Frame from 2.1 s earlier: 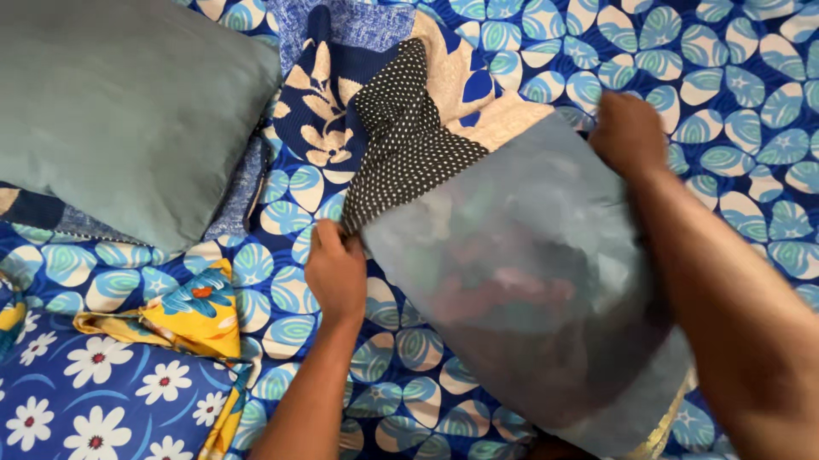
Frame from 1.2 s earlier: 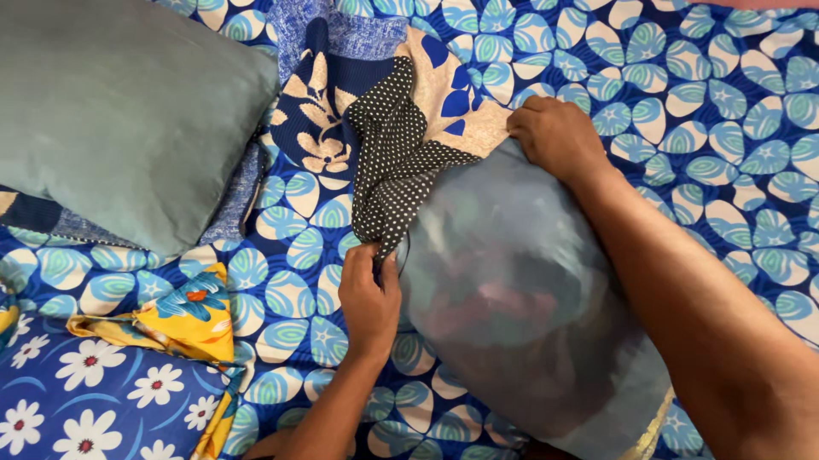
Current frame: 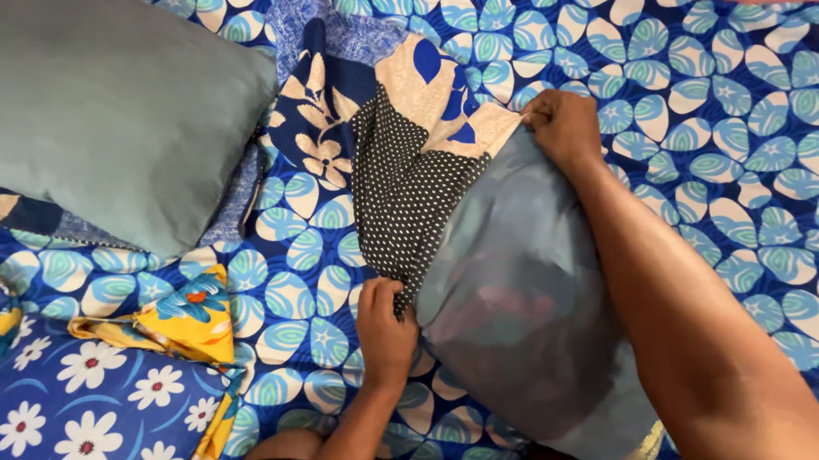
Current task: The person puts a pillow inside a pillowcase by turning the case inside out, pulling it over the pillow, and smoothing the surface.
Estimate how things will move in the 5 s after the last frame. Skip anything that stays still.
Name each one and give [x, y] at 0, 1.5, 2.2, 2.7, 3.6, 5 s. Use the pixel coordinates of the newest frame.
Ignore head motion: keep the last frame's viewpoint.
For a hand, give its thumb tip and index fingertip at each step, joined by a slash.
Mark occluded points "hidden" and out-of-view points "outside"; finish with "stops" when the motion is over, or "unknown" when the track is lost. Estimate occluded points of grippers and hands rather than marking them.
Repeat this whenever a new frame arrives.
grey-blue pillow with gold trim: [531, 294] [535, 299] [528, 320] [548, 329] [529, 322] [555, 321]
blue patchwork pillowcase: [390, 147] [407, 143] [396, 136] [426, 173] [424, 168] [423, 209]
left hand: [405, 305]/[397, 286] [398, 272]/[385, 263] [531, 166]/[508, 100] [585, 267]/[590, 258] [396, 280]/[391, 278] [476, 371]/[455, 351]
right hand: [531, 117]/[529, 114] [574, 162]/[580, 156] [513, 219]/[531, 168] [515, 211]/[530, 199] [490, 309]/[535, 217] [502, 286]/[518, 248]

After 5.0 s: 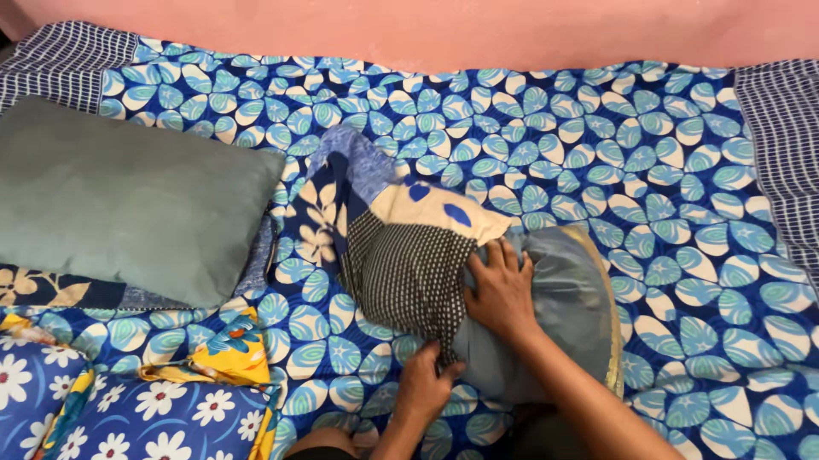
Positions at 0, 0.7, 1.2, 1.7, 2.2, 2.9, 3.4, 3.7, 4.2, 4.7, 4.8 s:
grey-blue pillow with gold trim: [512, 307] [506, 307] [470, 282] [452, 272] [455, 269] [492, 305] [468, 290] [454, 295] [440, 308] stops
blue patchwork pillowcase: [397, 243] [387, 246] [426, 173] [400, 179] [402, 180] [424, 216] [413, 198] [413, 200] [413, 201] [409, 198] [407, 199]
left hand: [463, 365]/[443, 353] [405, 320]/[397, 316] [403, 261]/[397, 255] [363, 266]/[352, 252] [365, 255]/[353, 240] [461, 311]/[460, 305] [394, 291]/[365, 262] [376, 258]/[362, 251] [380, 303]/[359, 300] [378, 315]/[369, 317] [377, 315]/[370, 315]
right hand: [467, 288]/[472, 256] [460, 298]/[458, 256] [460, 235]/[500, 204] [498, 217]/[504, 194] [512, 190]/[513, 185] [537, 209]/[532, 206] [532, 259]/[536, 234] [517, 287]/[533, 278] [496, 316]/[517, 303] [522, 301]/[529, 294] [519, 298]/[530, 284]

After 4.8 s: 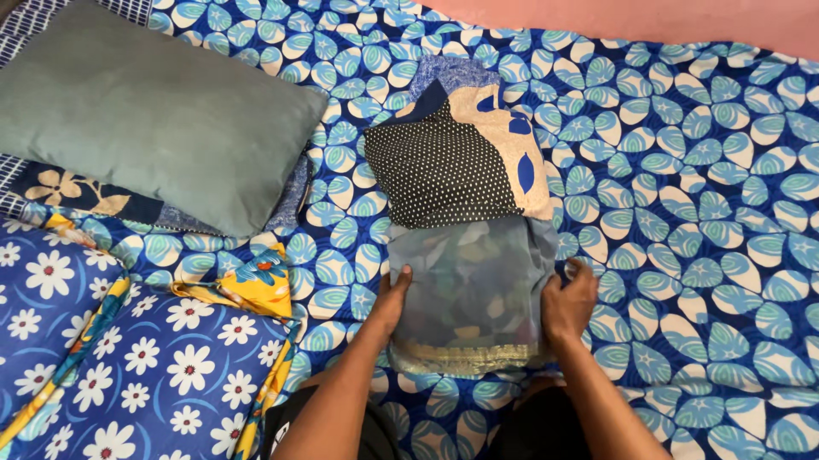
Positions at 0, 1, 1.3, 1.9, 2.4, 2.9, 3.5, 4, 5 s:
grey-blue pillow with gold trim: [467, 268] [508, 242] [507, 252] [603, 245] [620, 254] [548, 242] [494, 253] [499, 260] [475, 298]
blue patchwork pillowcase: [454, 153] [454, 145] [456, 155] [607, 96] [643, 135] [610, 118] [566, 139] [567, 142] [560, 194]
left hand: [407, 266]/[397, 266] [444, 245]/[448, 251] [409, 225]/[397, 208] [605, 176]/[609, 166] [577, 250]/[555, 241] [528, 218]/[502, 197] [461, 185]/[452, 158] [476, 183]/[483, 179] [458, 234]/[460, 235]
right hand: [554, 271]/[567, 259] [543, 240]/[552, 205] [542, 255]/[544, 223] [660, 264]/[681, 241] [644, 252]/[674, 223] [577, 249]/[574, 241] [609, 208]/[623, 199] [598, 212]/[601, 200] [573, 303]/[566, 292]

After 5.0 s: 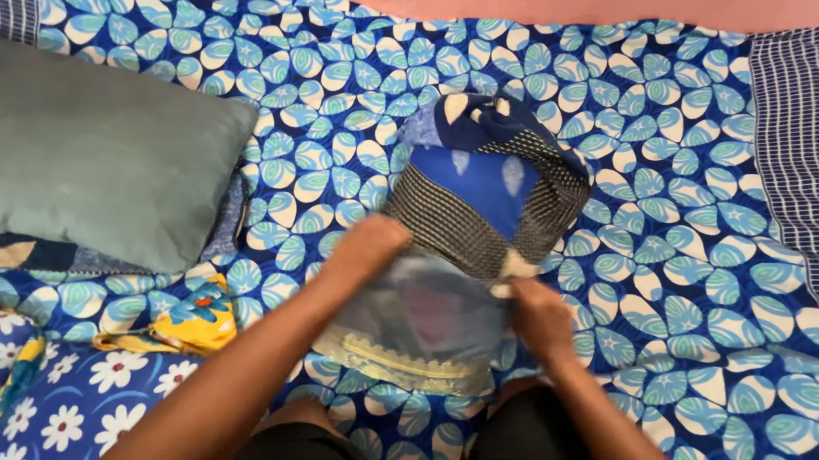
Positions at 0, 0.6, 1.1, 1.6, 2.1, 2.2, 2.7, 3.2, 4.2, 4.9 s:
grey-blue pillow with gold trim: [420, 307] [406, 315] [399, 293] [515, 175] outside outside outside [286, 82] [379, 264] [364, 59]
blue patchwork pillowcase: [493, 185] [478, 200] [494, 169] [323, 257] [314, 165] [256, 145] outside [428, 45] [360, 158] [414, 210]
left hand: [394, 241]/[396, 242] [355, 236]/[374, 207] [385, 213]/[390, 199] [319, 72]/[347, 87] outside outside outside outside [277, 219]/[283, 234] [173, 23]/[206, 18]
right hand: [520, 296]/[511, 285] [489, 317]/[484, 302] [487, 275]/[505, 254] [544, 95]/[545, 81] outside outside outside [443, 32]/[447, 47] [475, 229]/[470, 235] [510, 73]/[478, 84]

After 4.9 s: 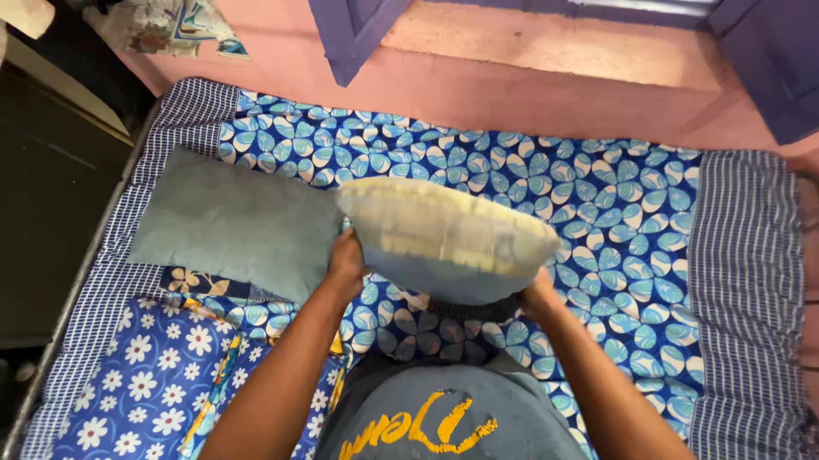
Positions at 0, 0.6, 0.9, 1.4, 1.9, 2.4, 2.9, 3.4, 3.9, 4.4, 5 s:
grey-blue pillow with gold trim: [448, 243] [465, 209] [453, 161] hidden hidden hidden hidden [423, 345] hidden hidden hidden
blue patchwork pillowcase: [467, 309] [475, 246] [476, 213] [501, 114] [460, 259] [461, 272] [464, 279] [462, 274] [456, 284] [459, 270] [455, 273]
left hand: [362, 231]/[374, 223] [347, 143]/[355, 156] [365, 88]/[354, 93] [360, 2]/outside [354, 341]/[351, 328] [410, 357]/[403, 341] [409, 325]/[411, 322] [407, 330]/[401, 330] [404, 358]/[398, 351] [396, 346]/[398, 319] [380, 353]/[383, 345]
right hand: [524, 251]/[506, 250] [628, 191]/[626, 197] [627, 149]/[637, 146] [711, 51]/[734, 52] [540, 347]/[542, 336] [438, 379]/[446, 368] [416, 348]/[423, 331] [444, 338]/[448, 327] [403, 353]/[408, 334] [466, 352]/[483, 335] [468, 376]/[470, 366]

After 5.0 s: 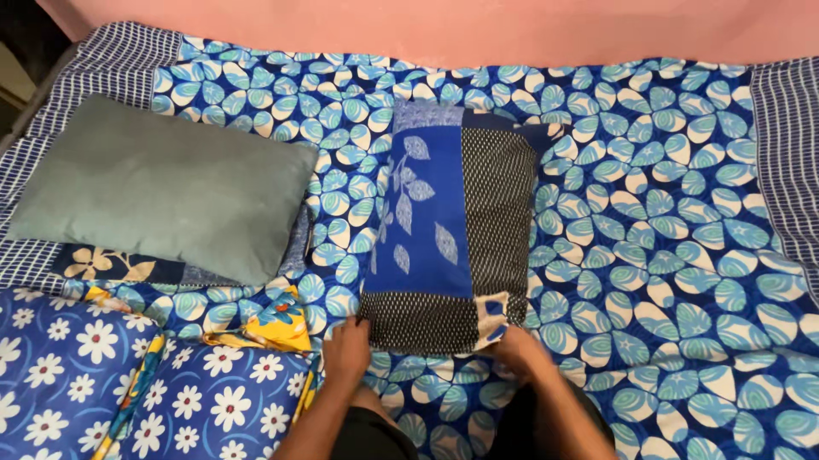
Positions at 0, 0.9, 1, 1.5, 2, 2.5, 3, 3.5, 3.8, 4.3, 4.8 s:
blue patchwork pillowcase: [454, 224] [467, 213] [467, 210] [466, 216] [462, 220] [462, 219] stops
left hand: [360, 336]/[363, 326] [466, 155]/[459, 125] [468, 134]/[466, 102] [463, 192]/[446, 155] [429, 257]/[414, 223] [416, 233]/[401, 198] [419, 223]/[401, 191] [410, 216]/[397, 185] [400, 213]/[396, 186] stops
right hand: [485, 355]/[486, 344] [465, 164]/[480, 135] [469, 145]/[484, 120] [466, 200]/[486, 165] [483, 256]/[500, 225] [500, 223]/[519, 190] [507, 204]/[532, 167] [517, 193]/[545, 164] [536, 124]/[550, 134] [540, 124]/[556, 110] [530, 151]/[533, 168]

